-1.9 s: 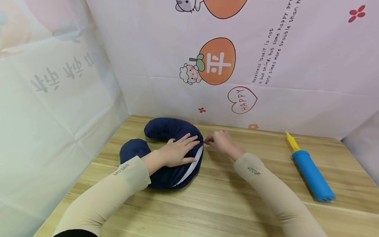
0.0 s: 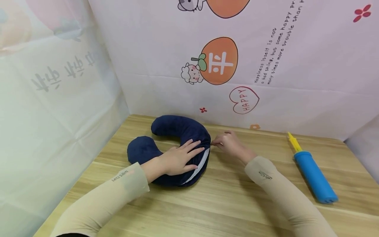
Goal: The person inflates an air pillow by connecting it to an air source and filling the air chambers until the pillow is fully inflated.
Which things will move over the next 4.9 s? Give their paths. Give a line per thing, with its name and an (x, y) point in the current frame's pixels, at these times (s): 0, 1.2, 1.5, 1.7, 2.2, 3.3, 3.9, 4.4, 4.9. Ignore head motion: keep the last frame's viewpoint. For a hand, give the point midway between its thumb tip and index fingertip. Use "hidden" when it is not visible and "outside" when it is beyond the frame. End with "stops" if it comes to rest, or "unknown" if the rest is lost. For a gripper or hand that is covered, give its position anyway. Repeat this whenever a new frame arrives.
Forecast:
navy U-shaped neck pillow: (192, 135) (194, 135) (193, 134) (193, 134) (194, 134) (198, 134) (200, 134) stops
right hand: (217, 144) (216, 150) (215, 147) (216, 148) (215, 155) (221, 150) (218, 158) (217, 161) (226, 154)

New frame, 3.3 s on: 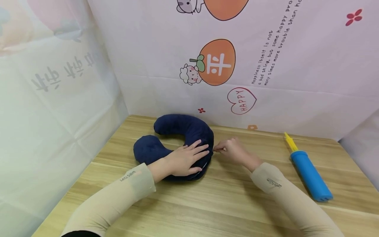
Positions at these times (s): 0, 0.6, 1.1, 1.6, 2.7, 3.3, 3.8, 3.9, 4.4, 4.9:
right hand: (219, 150) (216, 158) (215, 160) (224, 154) (223, 162) (229, 154) (229, 160) (230, 162) (228, 168) (228, 167)

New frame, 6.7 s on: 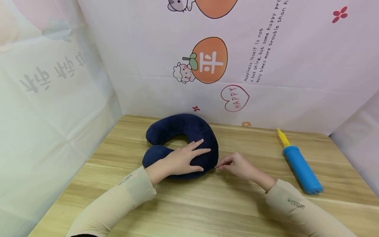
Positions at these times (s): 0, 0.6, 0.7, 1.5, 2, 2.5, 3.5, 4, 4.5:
navy U-shaped neck pillow: (198, 132) (200, 131) (201, 131) (202, 134) (202, 133) (202, 132) (206, 130) (208, 130) (210, 128)
left hand: (210, 160) (215, 157) (216, 156) (190, 126) (173, 126) (173, 130) (183, 139) (190, 150) (196, 138)
right hand: (222, 168) (225, 162) (225, 159) (219, 145) (205, 152) (196, 163) (224, 154) (230, 148) (236, 140)

